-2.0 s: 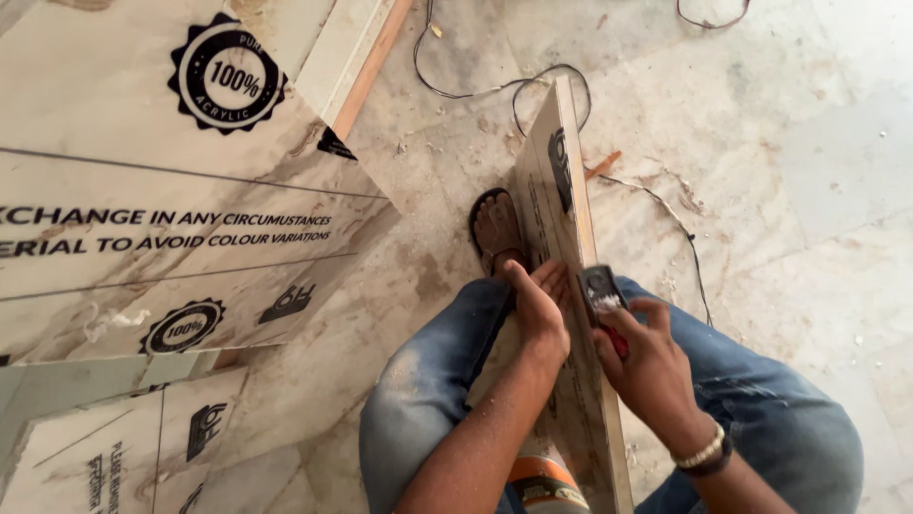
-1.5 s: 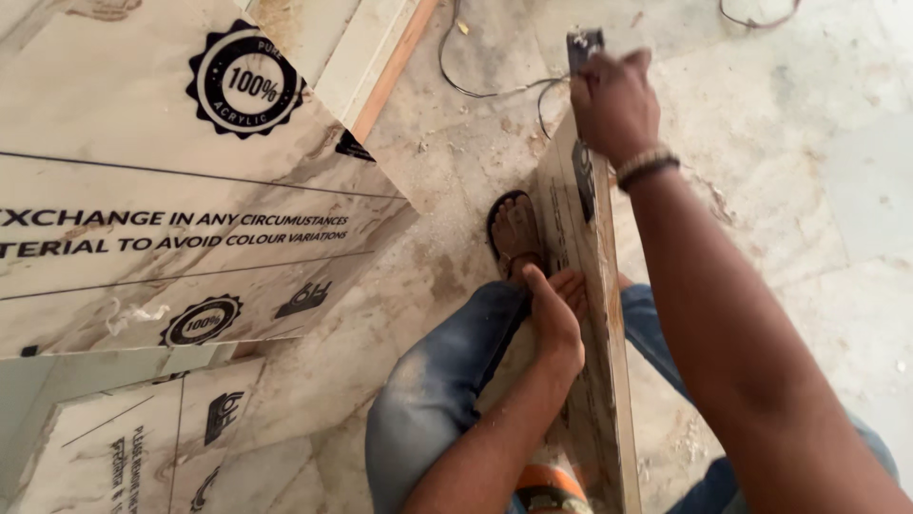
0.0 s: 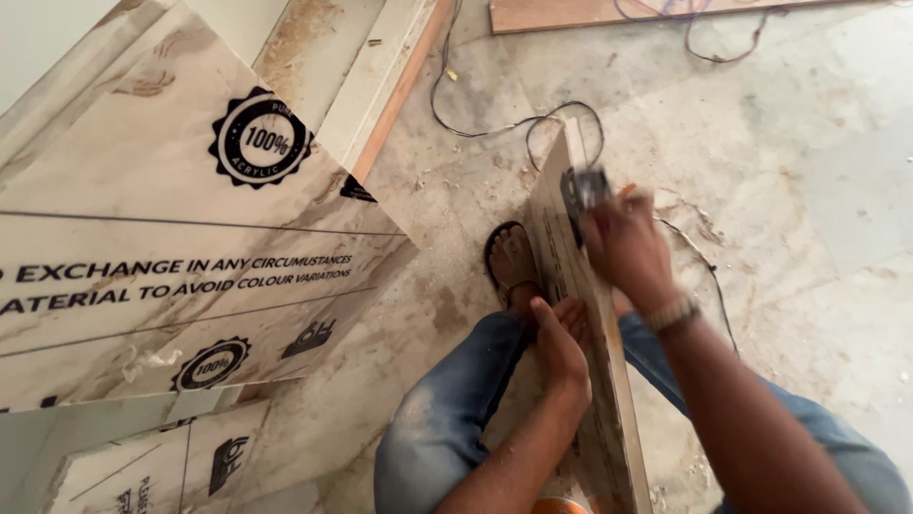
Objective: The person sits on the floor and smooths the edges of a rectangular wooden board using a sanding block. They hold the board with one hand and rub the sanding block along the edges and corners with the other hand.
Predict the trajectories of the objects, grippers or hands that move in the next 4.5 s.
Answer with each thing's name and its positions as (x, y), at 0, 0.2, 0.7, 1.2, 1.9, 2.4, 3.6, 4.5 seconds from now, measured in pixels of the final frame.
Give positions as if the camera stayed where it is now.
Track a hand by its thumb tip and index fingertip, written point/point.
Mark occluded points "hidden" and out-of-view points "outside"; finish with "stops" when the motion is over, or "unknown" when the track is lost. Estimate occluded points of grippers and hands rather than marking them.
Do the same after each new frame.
laminated wooden board: (589, 321) (593, 326) (602, 335) (591, 326) (594, 328) (599, 339) (607, 319) (615, 312)
small black and red hand plane: (593, 204) (575, 78) (641, 387) (563, 85) (592, 233) (612, 267) (656, 380) (667, 405)
left hand: (533, 304)/(572, 298) (537, 298)/(579, 294) (539, 306)/(584, 301) (534, 304)/(577, 302) (528, 307)/(567, 303) (530, 305)/(573, 301) (591, 320)/(600, 320) (603, 332)/(604, 316)
right hand: (586, 222)/(592, 217) (564, 80)/(572, 75) (631, 419)/(635, 393) (553, 106)/(561, 101) (583, 255)/(584, 246) (603, 289)/(609, 276) (645, 409)/(651, 384) (656, 430)/(660, 404)

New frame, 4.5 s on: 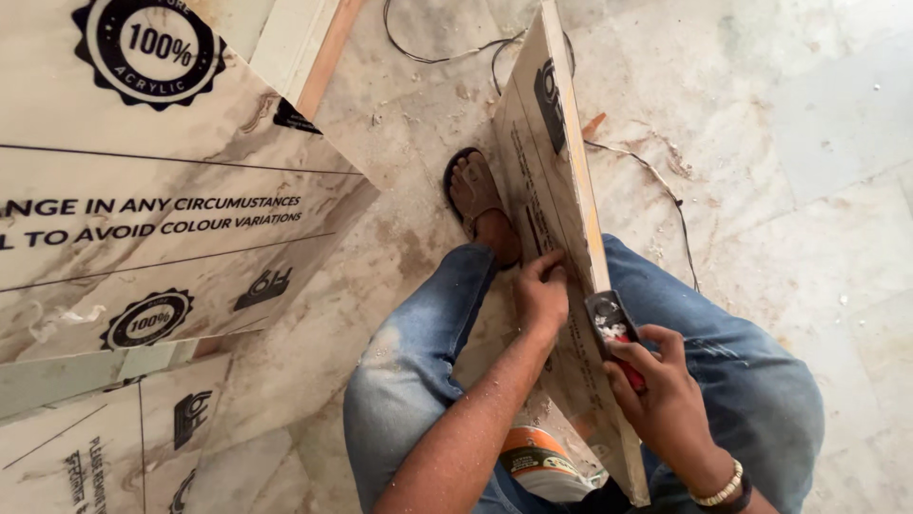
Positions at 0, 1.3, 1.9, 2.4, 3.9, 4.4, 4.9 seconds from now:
small black and red hand plane: (618, 338) (566, 40) (602, 237) (596, 213) outside (625, 370) (552, 5)
right hand: (607, 363)/(611, 338) (549, 42)/(564, 32) (594, 265)/(602, 250) (591, 245)/(593, 228) (520, 10)/(527, 8) (613, 401)/(617, 373) (548, 22)/(556, 15)

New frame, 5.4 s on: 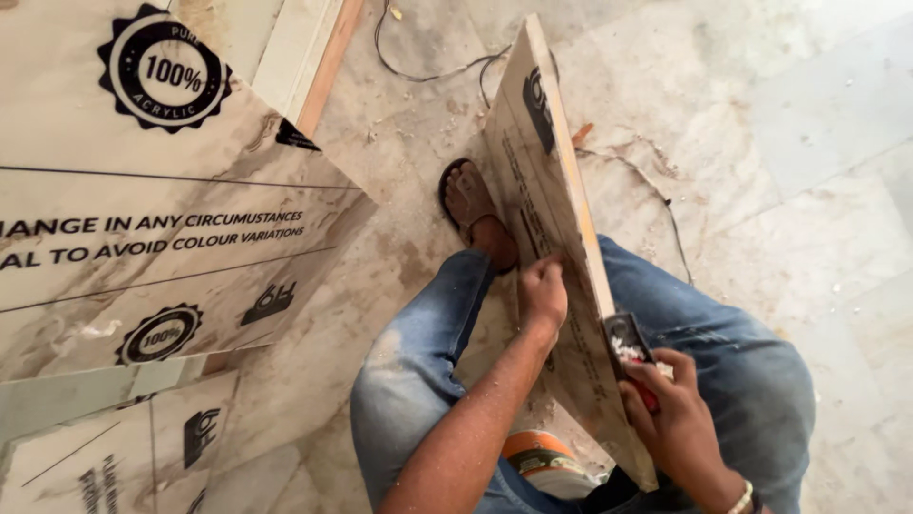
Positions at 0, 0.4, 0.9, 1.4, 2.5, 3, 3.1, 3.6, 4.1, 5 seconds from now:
small black and red hand plane: (632, 360) (534, 14) (625, 321) (545, 27) outside (639, 390) (631, 368) (542, 62) (629, 345) (628, 343)
left hand: (555, 265)/(564, 256) (554, 264)/(557, 255) (556, 263)/(565, 265) (552, 261)/(556, 254) (535, 253)/(547, 267) (537, 255)/(560, 253) (535, 257)/(557, 254) (524, 247)/(550, 250) (536, 249)/(561, 253) (531, 252)/(560, 254)
right hand: (622, 380)/(626, 356) (525, 26)/(535, 24) (618, 350)/(624, 327) (538, 48)/(547, 44) outside (631, 408)/(632, 384) (621, 400)/(624, 376) (535, 83)/(543, 96) (620, 372)/(623, 348) (621, 373)/(624, 343)

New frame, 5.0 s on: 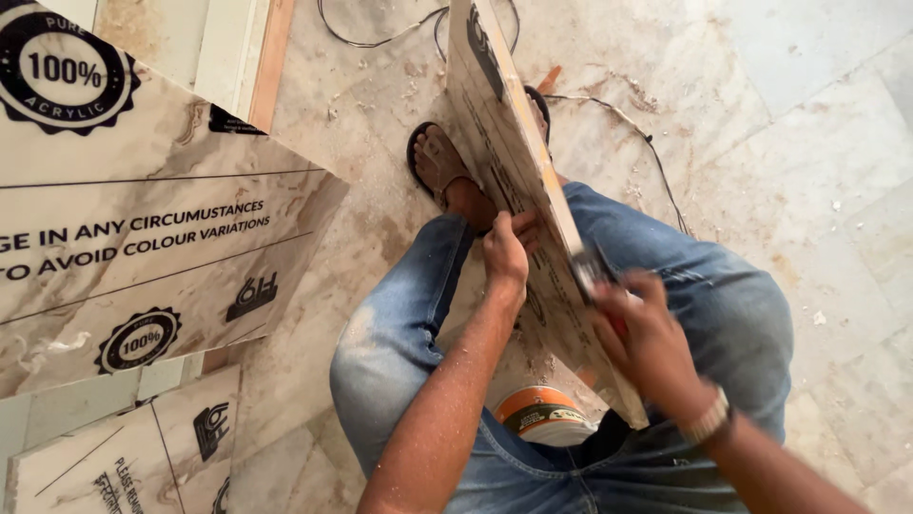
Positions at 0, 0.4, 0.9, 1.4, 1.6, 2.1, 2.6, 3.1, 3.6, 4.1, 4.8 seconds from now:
small black and red hand plane: (601, 293) (518, 46) (602, 274) (549, 151) (606, 320) (499, 27) (620, 347) (503, 72) (561, 212) (519, 89) outside
right hand: (595, 324)/(597, 293) (512, 66)/(517, 59) (595, 305)/(599, 281) (545, 184)/(549, 170) (600, 351)/(595, 319) (489, 44)/(498, 35) (610, 378)/(611, 350) (495, 98)/(501, 90) (557, 241)/(558, 216) (511, 121)/(518, 103) (463, 5)/outside

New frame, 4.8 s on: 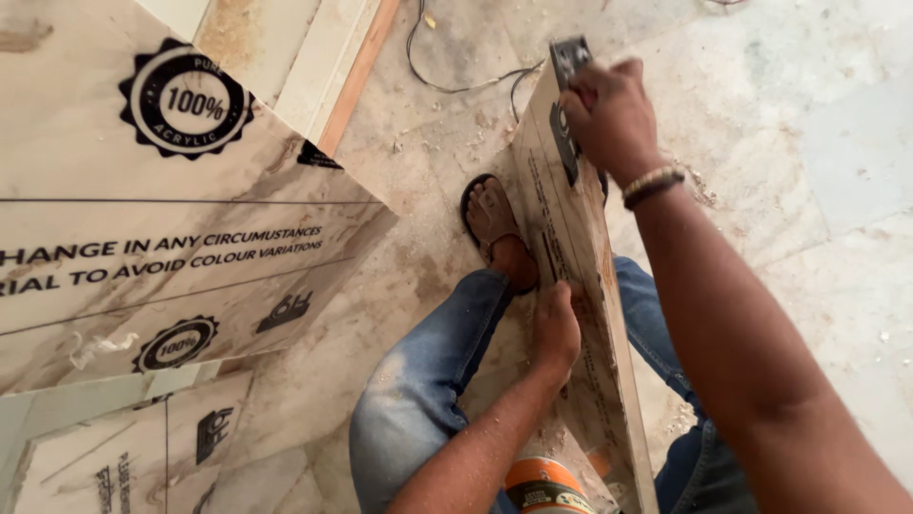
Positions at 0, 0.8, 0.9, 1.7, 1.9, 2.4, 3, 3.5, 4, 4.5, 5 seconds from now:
laminated wooden board: (585, 283) (579, 284) (580, 283) (586, 281) (591, 288) (597, 289) (608, 312) (619, 336) (619, 340) (628, 354) (652, 387)
small black and red hand plane: (575, 74) (552, 38) (557, 59) (606, 205) (618, 240) (622, 197) (715, 382) (725, 398) (712, 405) (691, 406) (699, 402)
left hand: (561, 288)/(576, 292) (559, 293)/(575, 294) (559, 294)/(574, 295) (557, 284)/(582, 293) (554, 277)/(585, 280) (555, 278)/(585, 281) (633, 361)/(593, 312) (681, 512)/(615, 425) outside/(617, 443) outside/(630, 451) outside
right hand: (564, 101)/(572, 91) (546, 61)/(553, 59) (550, 85)/(557, 84) unknown

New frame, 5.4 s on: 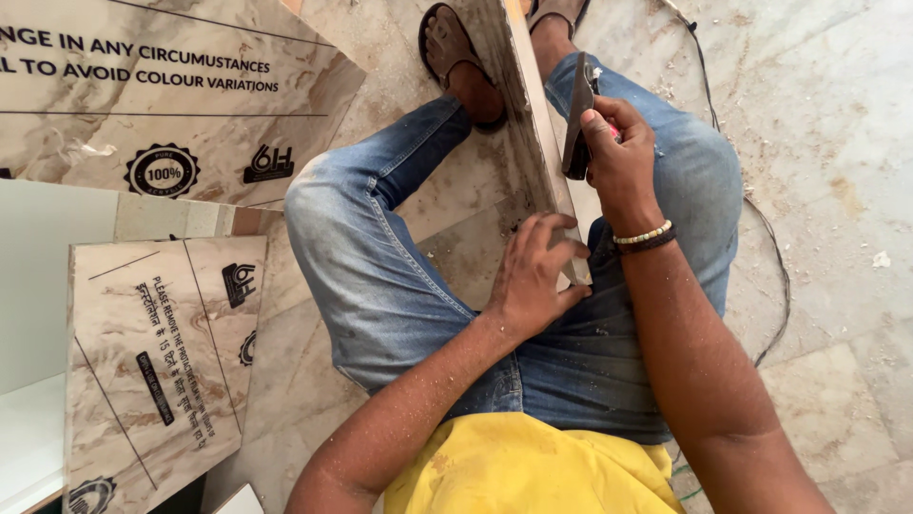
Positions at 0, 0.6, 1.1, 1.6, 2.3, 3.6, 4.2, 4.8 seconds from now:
laminated wooden board: (529, 100) (527, 104) (526, 108) (527, 110) (525, 110) (495, 78) (495, 92) (473, 83)
small black and red hand plane: (583, 117) (580, 115) (577, 116) (577, 115) (577, 113) (527, 123) (535, 185) (511, 181)
left hand: (583, 293)/(580, 256) (581, 285)/(576, 243) (580, 279)/(579, 253) (578, 275)/(557, 270) (575, 261)/(549, 265) (585, 266)/(533, 217) (477, 91)/(471, 62) (418, 22)/(465, 49)
right hand: (588, 113)/(580, 109) (585, 112)/(579, 109) (583, 111)/(576, 109) (583, 111)/(577, 108) (585, 110)/(579, 105) (519, 149)/(527, 125) (524, 210)/(530, 184) (501, 207)/(502, 180)

